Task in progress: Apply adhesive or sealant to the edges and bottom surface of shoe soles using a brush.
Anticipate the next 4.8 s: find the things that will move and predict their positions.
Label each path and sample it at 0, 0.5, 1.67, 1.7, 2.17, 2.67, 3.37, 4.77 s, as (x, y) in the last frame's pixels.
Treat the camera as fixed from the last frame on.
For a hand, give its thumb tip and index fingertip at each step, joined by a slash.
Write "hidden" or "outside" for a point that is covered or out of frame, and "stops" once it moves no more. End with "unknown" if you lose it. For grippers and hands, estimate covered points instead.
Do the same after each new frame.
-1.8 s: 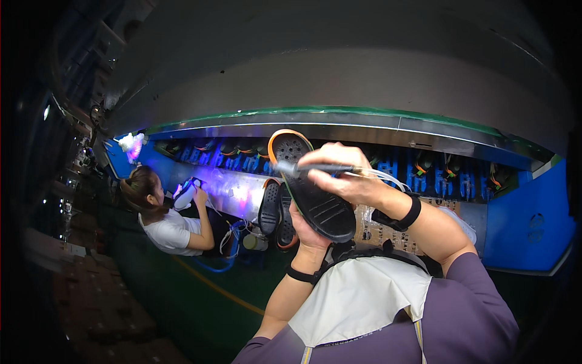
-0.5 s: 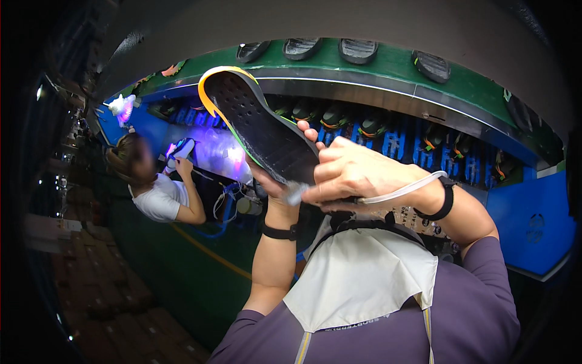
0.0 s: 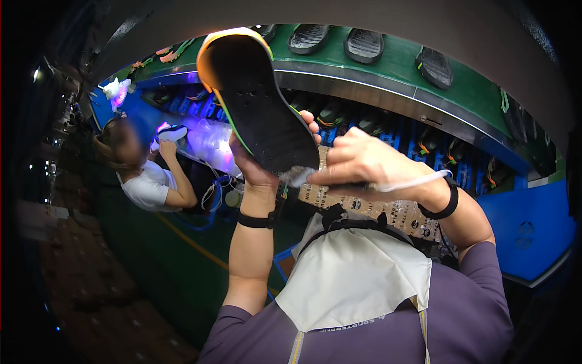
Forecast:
glue brush with feed tube: (329, 183) (345, 177) (364, 107) (359, 112) (356, 130) (358, 139) (361, 155) (372, 156)
black sole with orange and green trim: (259, 105) (295, 100) (330, 142) (331, 143) (319, 140) (305, 138) (288, 145) (224, 53)
left hand: (227, 131)/(295, 107) (254, 105)/(313, 99) (299, 147)/(341, 144) (299, 147)/(339, 143) (291, 156)/(323, 143) (294, 162)/(311, 139) (288, 167)/(292, 144) (241, 50)/(230, 41)
right hand: (337, 198)/(318, 188) (350, 196)/(330, 184) (358, 115)/(353, 96) (353, 125)/(347, 107) (354, 134)/(344, 126) (350, 142)/(344, 133) (354, 157)/(348, 152) (368, 160)/(366, 152)

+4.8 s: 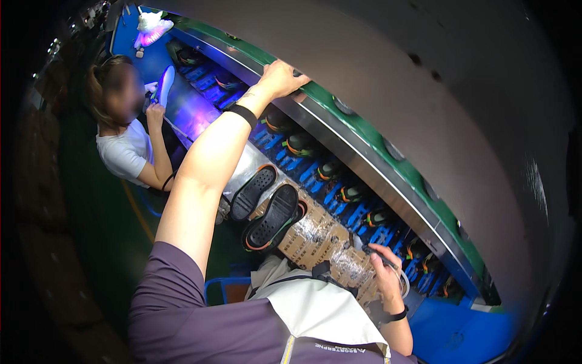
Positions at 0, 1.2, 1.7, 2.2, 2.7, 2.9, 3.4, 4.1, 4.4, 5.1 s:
glue brush with feed tube: (375, 254) (384, 241) (391, 241) (371, 222) (359, 239) (375, 265) (365, 233) (359, 233) (356, 235) (343, 272)
black sole with orange and green trim: (298, 75) (311, 74) stops
black sole with orange and green trim: hidden (248, 49) (288, 178) (332, 225) (343, 231) (337, 222) (344, 237) (329, 219) (322, 209) (303, 188)
left hand: (310, 80)/(303, 60) (251, 59)/(232, 54) (289, 175)/(302, 167) (297, 204)/(335, 200) (316, 210)/(347, 203) (310, 203)/(345, 201) (317, 217)/(354, 210) (294, 197)/(335, 192) (285, 187)/(335, 184) (259, 167)/(327, 167)
right hand: (371, 256)/(370, 247) (378, 244)/(378, 236) (392, 243)/(388, 234) (365, 224)/(362, 214) (355, 245)/(356, 232) (370, 272)/(366, 261) (361, 241)/(358, 224) (355, 244)/(352, 228) (353, 243)/(352, 229) (341, 283)/(330, 267)

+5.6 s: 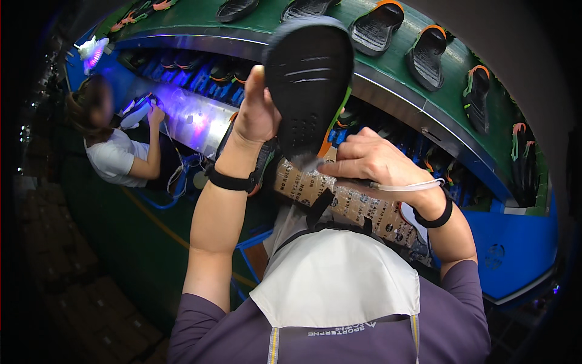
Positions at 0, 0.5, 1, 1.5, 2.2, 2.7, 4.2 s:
glue brush with feed tube: (344, 177) (348, 173) (396, 154) (356, 149) (322, 180) (302, 136) (308, 212)
black sole with orange and green trim: (309, 89) (342, 97) (300, 172) (304, 151) (295, 135) (293, 143) (229, 110)
left hand: (249, 66)/(318, 60) (321, 55)/(350, 84) (269, 154)/(300, 166) (283, 157)/(313, 150) (271, 149)/(301, 138) (271, 148)/(302, 130) (202, 134)/(275, 105)
right hand: (341, 190)/(323, 172) (341, 178)/(326, 163) (392, 158)/(388, 147) (352, 152)/(348, 143) (313, 182)/(310, 170) (291, 138)/(282, 116) (310, 227)/(285, 216)

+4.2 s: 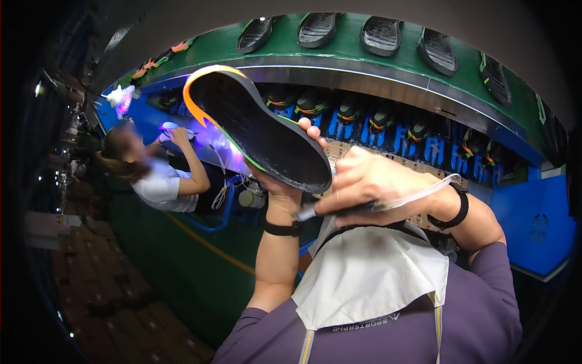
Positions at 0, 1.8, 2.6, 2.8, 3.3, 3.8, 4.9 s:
glue brush with feed tube: (341, 210) (405, 159) (394, 163) (394, 164) (385, 165) (387, 167) (393, 161)
black sole with orange and green trim: (257, 130) (285, 166) (215, 53) stops
black sole with orange and green trim: (269, 161) (269, 161) (269, 161) (269, 157) (259, 158) (221, 154) (270, 155)
left hand: (238, 154)/(298, 118) (261, 177)/(298, 161) (226, 99)/(240, 96) (259, 155)/(253, 161) (248, 174)/(249, 168) (201, 187)/(193, 171) (242, 187)/(242, 180)
right hand: (345, 224)/(319, 216) (396, 168)/(391, 151) (388, 171)/(384, 159) (391, 173)/(388, 161) (382, 172)/(380, 162) (383, 174)/(380, 163) (391, 167)/(387, 156)

